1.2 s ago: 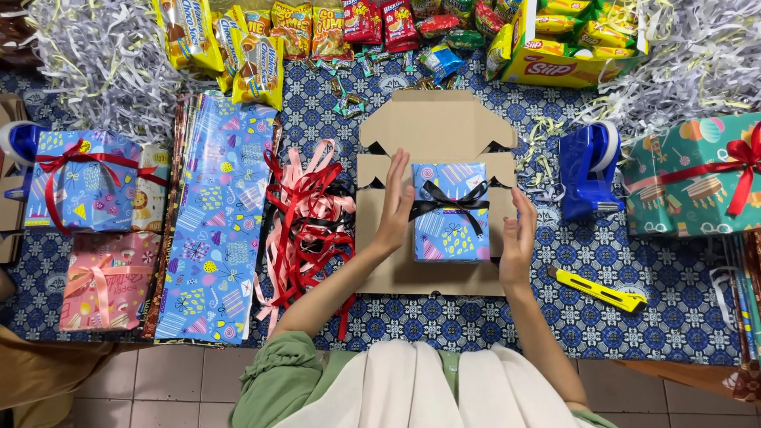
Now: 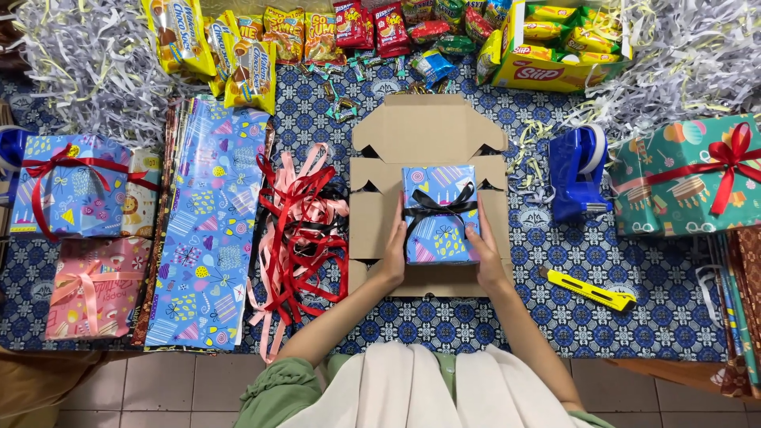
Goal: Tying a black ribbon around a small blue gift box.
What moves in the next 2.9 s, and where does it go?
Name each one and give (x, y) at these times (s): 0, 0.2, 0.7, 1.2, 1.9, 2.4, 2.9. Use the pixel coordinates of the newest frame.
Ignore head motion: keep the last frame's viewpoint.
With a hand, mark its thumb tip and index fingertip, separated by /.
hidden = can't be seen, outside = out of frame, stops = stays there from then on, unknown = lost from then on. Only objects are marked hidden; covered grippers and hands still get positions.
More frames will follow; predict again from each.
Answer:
small blue gift box with black ribbon: (441, 214) (445, 215) (535, 239) (682, 296) (723, 288) (726, 285) (719, 280)
left hand: (405, 223)/(401, 196) (412, 226)/(405, 197) (507, 262)/(483, 212) (647, 318)/(608, 259) (704, 314)/(666, 257) (708, 328)/(682, 278) (691, 323)/(674, 274)
right hand: (466, 227)/(478, 197) (464, 230)/(479, 197) (569, 265)/(581, 212) (742, 334)/(740, 283) outside outside outside

